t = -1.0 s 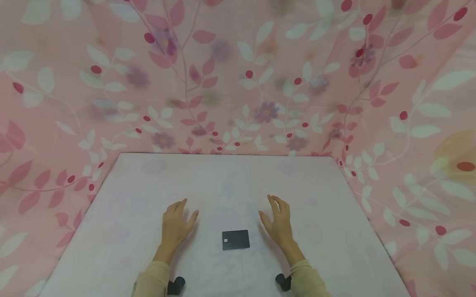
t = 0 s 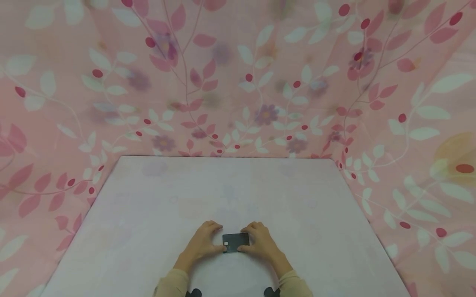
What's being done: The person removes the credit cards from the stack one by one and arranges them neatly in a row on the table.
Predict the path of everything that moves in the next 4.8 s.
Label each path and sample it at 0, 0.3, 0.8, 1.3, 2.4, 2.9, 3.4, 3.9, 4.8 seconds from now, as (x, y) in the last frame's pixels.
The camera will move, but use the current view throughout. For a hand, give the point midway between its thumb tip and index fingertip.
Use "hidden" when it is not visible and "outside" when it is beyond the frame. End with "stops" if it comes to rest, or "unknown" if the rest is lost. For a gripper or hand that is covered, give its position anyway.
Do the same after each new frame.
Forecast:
black credit card: (236, 243) (236, 242) (237, 241) (236, 242) (220, 229) (201, 213) (187, 204) (179, 203) (177, 206)
left hand: (222, 240) (225, 242) (226, 244) (226, 244) (210, 230) (190, 214) (176, 207) (169, 205) (166, 209)
right hand: (238, 242) (237, 244) (238, 245) (239, 244) (223, 230) (203, 214) (189, 207) (182, 204) (180, 207)

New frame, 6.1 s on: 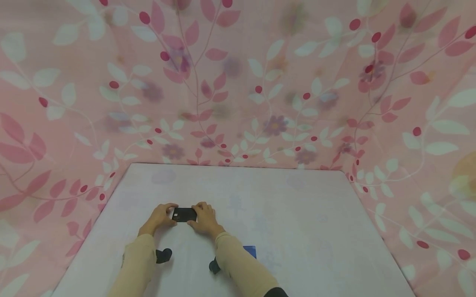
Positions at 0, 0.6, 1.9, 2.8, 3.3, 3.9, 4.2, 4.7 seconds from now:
blue VIP credit card: (250, 251) (250, 251) (250, 251) (250, 251) (253, 262) stops
left hand: (173, 217) (172, 216) (203, 231) (229, 250) (233, 254) (235, 258) stops
right hand: (187, 215) (189, 214) (220, 231) (247, 249) (253, 254) (250, 259) stops

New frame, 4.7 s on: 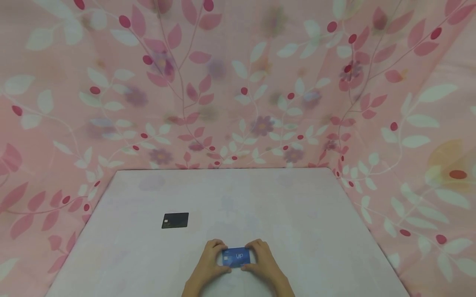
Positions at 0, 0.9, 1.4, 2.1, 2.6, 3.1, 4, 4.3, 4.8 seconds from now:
blue VIP credit card: (236, 257) (237, 257) (235, 257) (235, 255) (234, 255) (231, 254) (222, 242) (217, 236) (210, 224)
left hand: (228, 260) (228, 259) (225, 260) (224, 258) (223, 258) (219, 256) (210, 245) (206, 238) (200, 227)
right hand: (242, 259) (241, 260) (240, 260) (240, 258) (239, 257) (236, 255) (227, 244) (223, 238) (216, 226)

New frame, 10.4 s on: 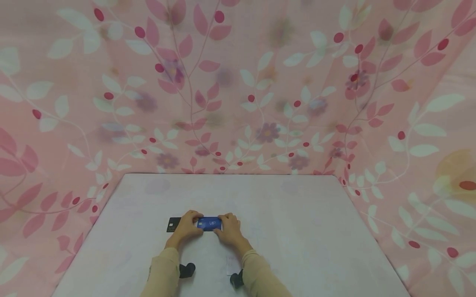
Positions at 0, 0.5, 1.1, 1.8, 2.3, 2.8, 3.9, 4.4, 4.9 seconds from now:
left hand: (201, 225) (201, 226) (201, 226) (202, 226) (202, 226) (202, 226) (197, 230) (213, 246) (219, 259)
right hand: (214, 225) (213, 225) (213, 225) (213, 224) (214, 224) (214, 224) (236, 238) (238, 247) (238, 262)

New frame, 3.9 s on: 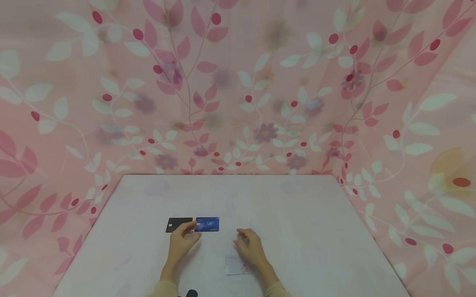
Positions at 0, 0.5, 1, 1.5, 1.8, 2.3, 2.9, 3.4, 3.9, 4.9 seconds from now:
left hand: (196, 230) (212, 246) (218, 258) (228, 268) (229, 267) (231, 266) (230, 266) (231, 266) (230, 265) (227, 262)
right hand: (234, 238) (237, 246) (237, 261) (238, 265) (238, 265) (241, 266) (246, 267) (247, 267) (247, 267) (243, 262)

